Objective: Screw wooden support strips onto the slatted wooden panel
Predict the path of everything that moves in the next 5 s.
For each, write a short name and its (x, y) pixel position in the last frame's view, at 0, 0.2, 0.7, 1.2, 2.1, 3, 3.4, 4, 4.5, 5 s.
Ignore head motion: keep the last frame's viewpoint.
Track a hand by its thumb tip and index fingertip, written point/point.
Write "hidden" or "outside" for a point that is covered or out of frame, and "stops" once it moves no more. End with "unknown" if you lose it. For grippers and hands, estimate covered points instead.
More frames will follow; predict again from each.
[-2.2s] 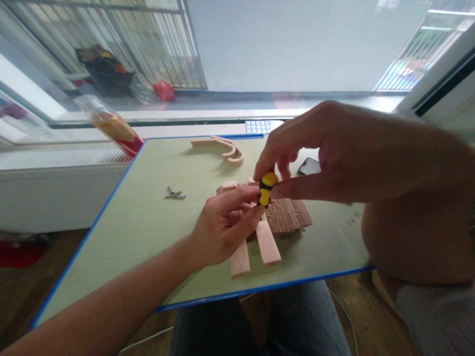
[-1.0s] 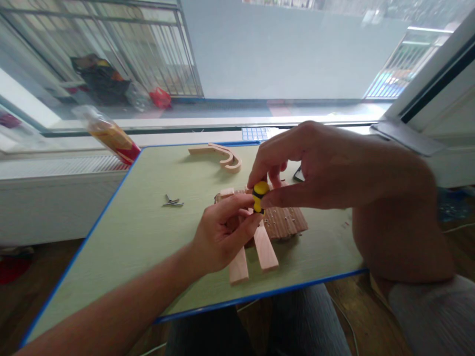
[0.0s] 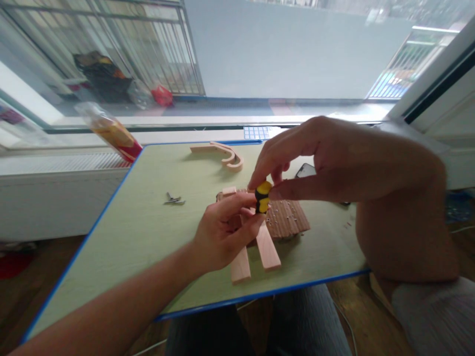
left hand: (267, 218)/(270, 210) (264, 218)/(267, 211) (270, 227)/(262, 211) (266, 222)/(262, 208) (270, 226)/(264, 212) (265, 220)/(267, 208) (263, 223)/(264, 210) (268, 223)/(264, 216) (264, 221)/(265, 218) (265, 223)/(261, 217)
right hand: (275, 192)/(258, 204) (270, 195)/(265, 200) (263, 202)/(276, 194) (275, 196)/(256, 198) (264, 205)/(280, 198) (275, 198)/(263, 203) (275, 208)/(278, 205) (260, 208)/(290, 195) (274, 205)/(262, 211) (272, 214)/(288, 204)

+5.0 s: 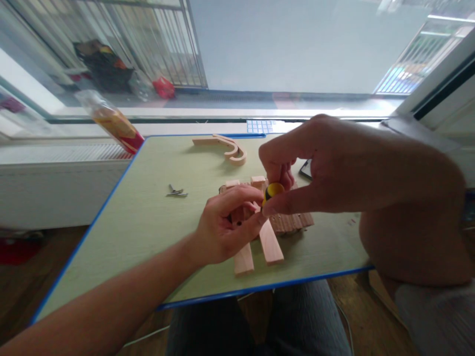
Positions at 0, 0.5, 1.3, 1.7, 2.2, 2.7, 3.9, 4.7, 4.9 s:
yellow and black screwdriver: (270, 197) (271, 188) (269, 203) (267, 193) (263, 191) (259, 204) (261, 202) (266, 190) (266, 187)
left hand: (268, 218)/(264, 211) (270, 221)/(265, 211) (262, 216)/(263, 222) (266, 223)/(263, 212) (268, 220)/(261, 218) (261, 220)/(254, 228) (263, 221)/(263, 219) (273, 224)/(264, 210) (271, 220)/(261, 216)
right hand: (277, 208)/(294, 198) (256, 208)/(307, 185) (271, 213)/(280, 211) (257, 205)/(293, 199) (250, 208)/(292, 191) (262, 209)/(257, 210) (258, 215)/(255, 204) (246, 201)/(292, 189) (245, 199)/(294, 187)

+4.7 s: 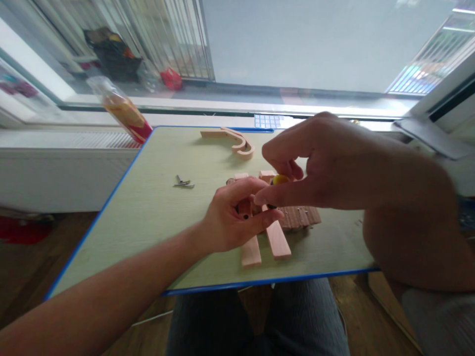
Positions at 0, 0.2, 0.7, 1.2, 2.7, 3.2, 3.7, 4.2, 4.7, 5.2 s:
yellow and black screwdriver: (278, 183) (277, 180) (271, 192) (274, 181) (278, 187) (274, 201) (273, 193) (275, 182) (271, 195) (279, 191)
left hand: (282, 218)/(273, 204) (280, 214)/(269, 209) (274, 214)/(271, 211) (279, 213)/(271, 203) (276, 218)/(272, 208) (279, 216)/(268, 212) (273, 211)/(271, 214) (279, 219)/(271, 208) (272, 215)/(268, 219) (279, 218)/(273, 210)
right hand: (258, 192)/(306, 183) (257, 190)/(309, 181) (276, 195)/(264, 201) (266, 189)/(289, 187) (279, 197)/(288, 198) (256, 194)/(294, 197) (278, 198)/(269, 201) (253, 192)/(306, 181) (276, 206)/(261, 205) (265, 211)/(303, 190)

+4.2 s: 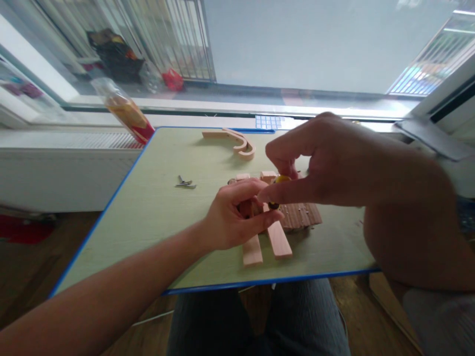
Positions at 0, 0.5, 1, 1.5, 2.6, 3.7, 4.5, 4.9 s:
yellow and black screwdriver: (278, 182) (274, 195) (282, 191) (279, 195) (278, 197) (280, 198) (282, 184) (280, 194)
left hand: (282, 219)/(274, 208) (275, 215)/(271, 219) (282, 218)/(276, 210) (278, 216)/(268, 222) (280, 217)/(279, 212) (276, 212)/(279, 212) (284, 217)/(277, 208) (278, 211)/(279, 213)
right hand: (257, 192)/(309, 181) (280, 205)/(265, 205) (269, 211)/(307, 190) (280, 207)/(277, 206) (283, 209)/(264, 206) (285, 202)/(272, 206) (272, 193)/(314, 187) (284, 197)/(272, 201)

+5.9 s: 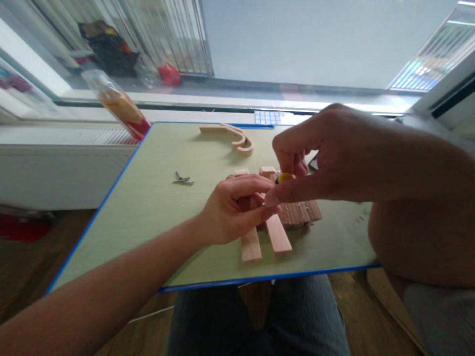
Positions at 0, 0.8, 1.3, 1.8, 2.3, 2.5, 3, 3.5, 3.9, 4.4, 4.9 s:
yellow and black screwdriver: (282, 181) (280, 191) (276, 194) (279, 193) (281, 184) (277, 191) (276, 189) (279, 183) (277, 188) (278, 189) (285, 182)
left hand: (283, 214)/(272, 215) (286, 221)/(274, 203) (279, 218)/(276, 214) (277, 208)/(280, 200) (284, 216)/(277, 208) (280, 213)/(276, 215) (276, 207)/(273, 213) (285, 219)/(277, 200) (280, 213)/(275, 205) (277, 207)/(273, 206) (286, 216)/(279, 204)
right hand: (272, 198)/(309, 188) (279, 198)/(293, 199) (273, 199)/(266, 195) (277, 204)/(291, 200) (266, 196)/(302, 187) (274, 198)/(269, 191) (285, 189)/(282, 196) (274, 194)/(298, 188) (276, 199)/(271, 185) (281, 196)/(290, 195) (267, 198)/(313, 184)

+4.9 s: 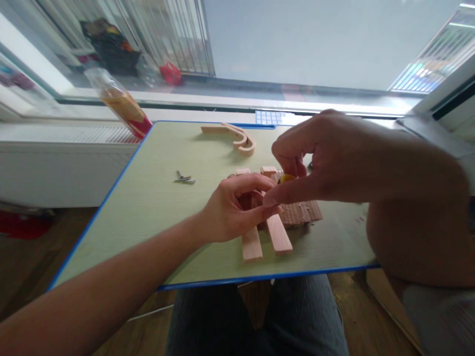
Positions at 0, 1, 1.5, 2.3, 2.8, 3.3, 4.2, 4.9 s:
yellow and black screwdriver: (284, 181) (277, 191) (277, 189) (278, 193) (278, 187) (279, 184) (278, 187) (277, 188)
left hand: (285, 215)/(278, 203) (278, 206)/(273, 202) (279, 208)/(276, 200) (284, 215)/(274, 202) (278, 210)/(277, 203) (282, 213)/(276, 201) (277, 206)/(276, 199) (279, 211)/(275, 204)
right hand: (267, 196)/(311, 183) (271, 178)/(307, 177) (273, 178)/(285, 185) (265, 182)/(317, 174) (285, 194)/(271, 190) (282, 187)/(298, 189) (291, 183)/(289, 192) (281, 198)/(277, 191)

